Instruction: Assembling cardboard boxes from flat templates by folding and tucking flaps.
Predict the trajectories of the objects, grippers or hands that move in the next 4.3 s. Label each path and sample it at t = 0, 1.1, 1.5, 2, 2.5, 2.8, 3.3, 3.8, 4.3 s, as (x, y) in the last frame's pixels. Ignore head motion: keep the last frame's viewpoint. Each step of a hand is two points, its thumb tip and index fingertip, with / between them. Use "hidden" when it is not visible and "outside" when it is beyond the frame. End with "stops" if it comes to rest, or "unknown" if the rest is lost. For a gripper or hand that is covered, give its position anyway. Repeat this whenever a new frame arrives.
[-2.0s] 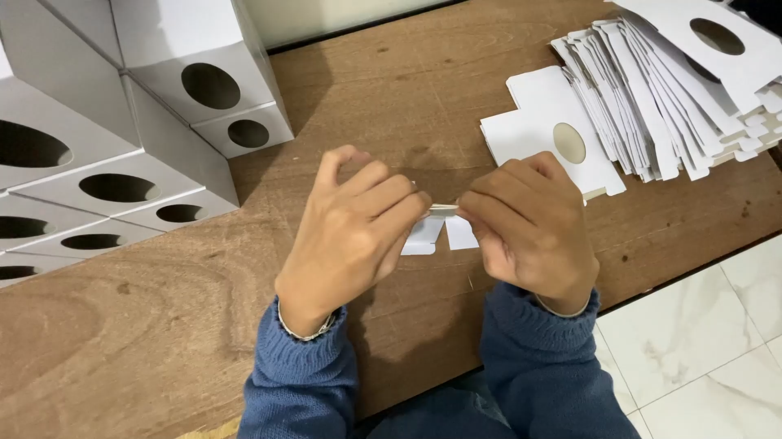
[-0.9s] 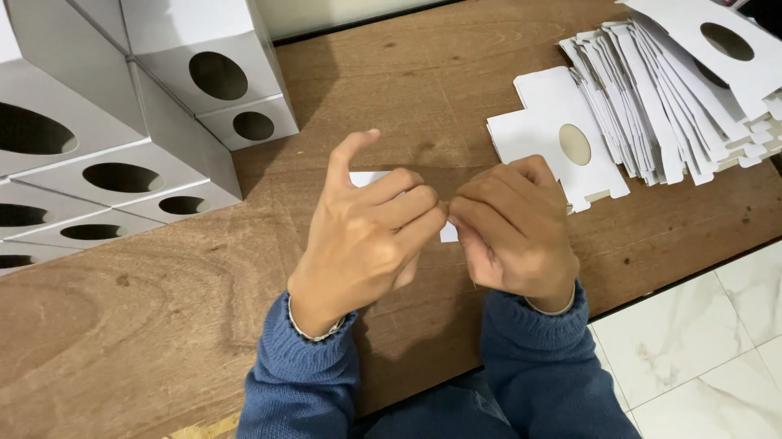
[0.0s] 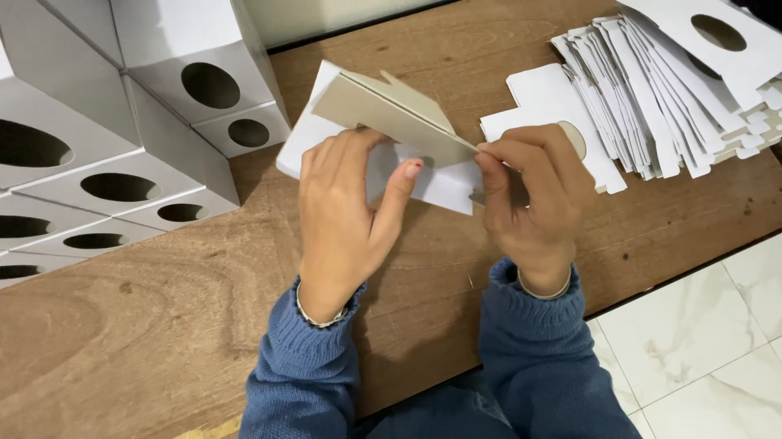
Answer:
white cardboard box with oval window: (391, 140) (428, 148) (437, 156) (395, 153) (401, 154) (424, 184) (396, 142) (383, 132) (376, 125)
left hand: (413, 162)/(388, 145) (400, 208)/(362, 146) (374, 170)/(364, 121) (416, 200)/(389, 142) (379, 184)/(374, 128) (388, 196)/(407, 136) (402, 191)/(400, 143) (344, 165)/(258, 105) (347, 185)/(236, 151)
right hand: (486, 149)/(486, 147) (483, 136)/(522, 105) (483, 147)/(518, 122) (463, 173)/(461, 97) (496, 170)/(437, 177) (500, 211)/(445, 200) (427, 189)/(472, 153) (441, 206)/(441, 172) (435, 242)/(448, 225)

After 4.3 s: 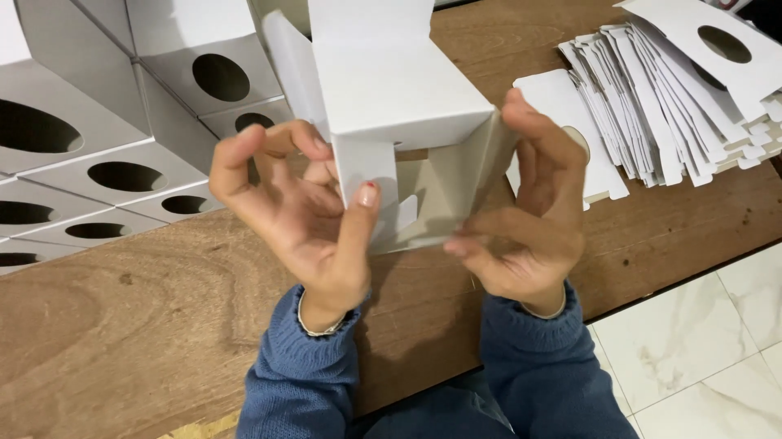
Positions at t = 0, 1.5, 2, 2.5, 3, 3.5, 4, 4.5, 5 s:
white cardboard box with oval window: (397, 122) (423, 136) (460, 152) (459, 143) (457, 136) (492, 184) (470, 177) (457, 147) (463, 160)
left hand: (365, 181)/(259, 143) (411, 206)/(324, 186) (414, 218)/(306, 170) (452, 244)/(376, 127) (499, 228)/(513, 213) (446, 245)/(407, 136) (455, 214)/(430, 193) (430, 181)/(422, 205) (445, 204)/(421, 218)
right hand: (451, 240)/(462, 225) (457, 202)/(479, 190) (499, 249)/(514, 77) (517, 238)/(558, 75) (523, 184)/(597, 99) (538, 229)/(616, 130) (521, 186)/(521, 160) (621, 246)/(550, 233) (566, 323)/(549, 225)

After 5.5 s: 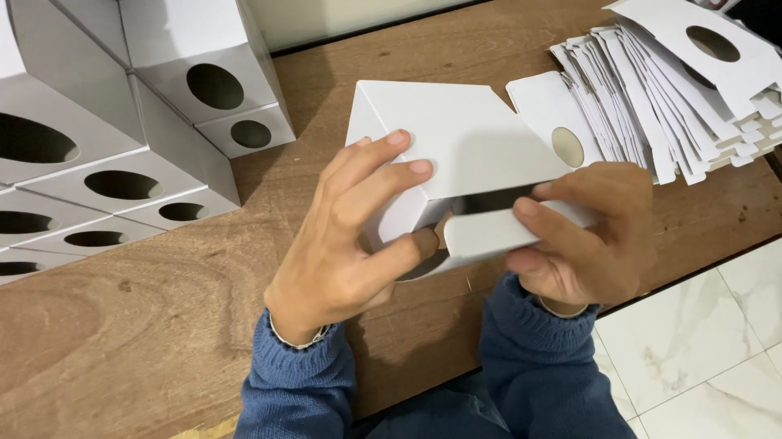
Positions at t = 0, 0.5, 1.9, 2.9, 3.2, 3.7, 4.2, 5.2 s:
white cardboard box with oval window: (452, 165) (451, 163) (380, 213) (128, 20) (142, 14) (166, 24) (174, 25) (174, 25)
white cardboard box with oval window: (550, 137) (550, 137) (550, 137) (550, 137) (550, 137) (550, 137) (550, 137) (549, 154)
left hand: (433, 220)/(418, 233) (423, 231)/(419, 247) (384, 244)/(352, 162) (237, 112)/(188, 64) (256, 109)/(195, 52) (276, 113)/(229, 59) (398, 160)/(384, 117) (534, 163)/(501, 149)
right hand: (522, 264)/(523, 207) (523, 209)/(524, 169) (467, 239)/(441, 140) outside (217, 37)/outside (253, 49)/(253, 10) (383, 147)/(372, 108) (536, 164)/(563, 139)

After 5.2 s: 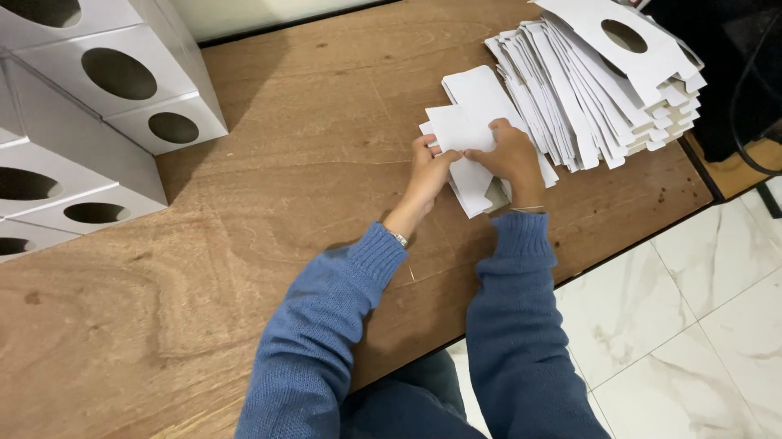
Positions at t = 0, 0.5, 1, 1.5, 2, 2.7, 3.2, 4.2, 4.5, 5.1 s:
white cardboard box with oval window: (479, 144) (480, 98) (387, 98) (365, 138) (375, 156) (396, 127) (391, 127) (400, 143) (407, 161) (392, 138)
left hand: (462, 152)/(435, 140) (433, 133)/(400, 68) (300, 126)/(291, 153) (279, 165)/(260, 137) (196, 143)/(247, 177) (270, 153)/(272, 126) (262, 164)/(255, 193) (258, 212)/(281, 158) (320, 223)/(292, 71) (373, 209)/(322, 80)
right hand: (467, 154)/(493, 129) (481, 112)/(507, 56) (473, 87)/(498, 58) (476, 102)/(495, 93) (527, 111)/(522, 137) (527, 83)/(512, 90) (514, 91)/(503, 102) (538, 99)/(520, 109) (491, 105)/(509, 88) (430, 148)/(422, 122)

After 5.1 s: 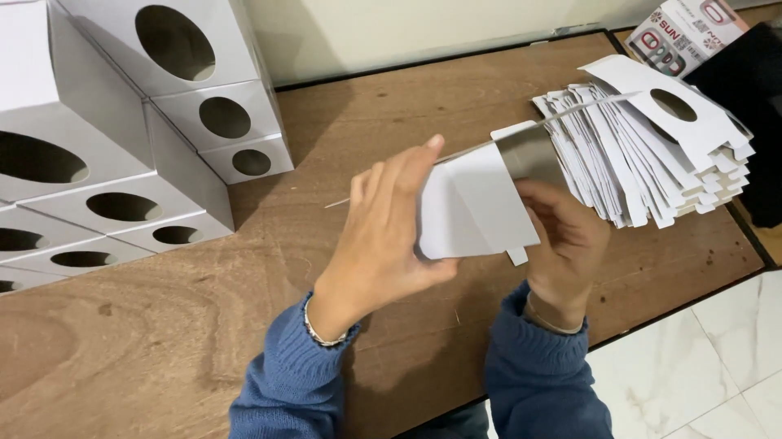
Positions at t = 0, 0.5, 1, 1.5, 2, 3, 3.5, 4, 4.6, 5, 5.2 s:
white cardboard box with oval window: (483, 195) (464, 215) (453, 187) (478, 205) (439, 217) (476, 242) (467, 227) (469, 235) (468, 233) (482, 232) (480, 235)
left hand: (453, 256)/(434, 144) (474, 272)/(429, 143) (445, 212)/(403, 155) (408, 220)/(425, 218) (344, 196)/(345, 210) (348, 210)/(378, 214) (354, 203)/(365, 210) (354, 211)/(358, 218) (385, 210)/(386, 211) (402, 226)/(406, 233) (397, 220)/(398, 227)
right hand: (517, 206)/(511, 182) (458, 230)/(464, 203) (471, 225)/(482, 216) (511, 200)/(578, 152) (530, 213)/(545, 197) (640, 220)/(625, 214) (617, 191)/(606, 192) (620, 201)/(606, 199) (616, 197)/(591, 198) (624, 204)/(603, 211) (616, 203)/(598, 207)

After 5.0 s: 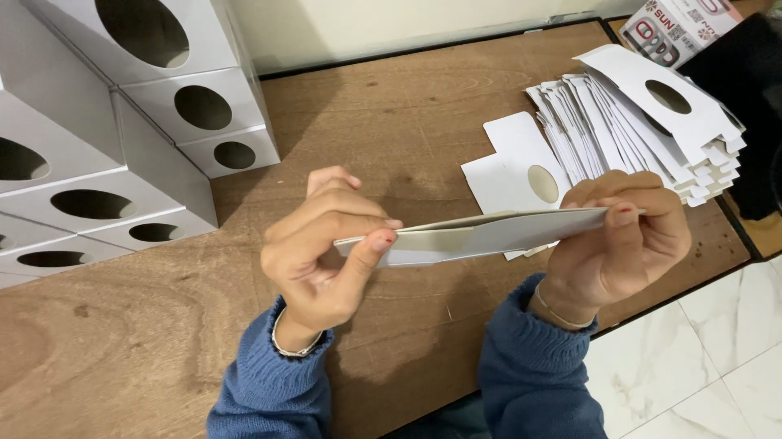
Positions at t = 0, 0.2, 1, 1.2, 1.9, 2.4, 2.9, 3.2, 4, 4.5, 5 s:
white cardboard box with oval window: (477, 234) (474, 236) (462, 249) (465, 251) (447, 241) (447, 244) (430, 223) (439, 228) (431, 241) (442, 250) (425, 248)
left hand: (391, 229)/(396, 236) (386, 223)/(387, 230) (410, 265)/(398, 268) (416, 269)/(400, 272) (400, 245)/(384, 256) (408, 254)/(382, 266) (376, 216)/(382, 244) (389, 231)/(397, 253) (375, 240)/(389, 257) (416, 242)/(408, 273) (405, 233)/(396, 267)
right hand: (624, 203)/(602, 211) (616, 203)/(596, 207) (579, 243)/(573, 240) (589, 244)/(581, 241) (498, 240)/(506, 236) (505, 237)/(513, 242) (471, 222)/(468, 229) (478, 218)/(477, 240) (443, 239)/(447, 247) (453, 252)/(454, 258) (439, 241)/(434, 252)

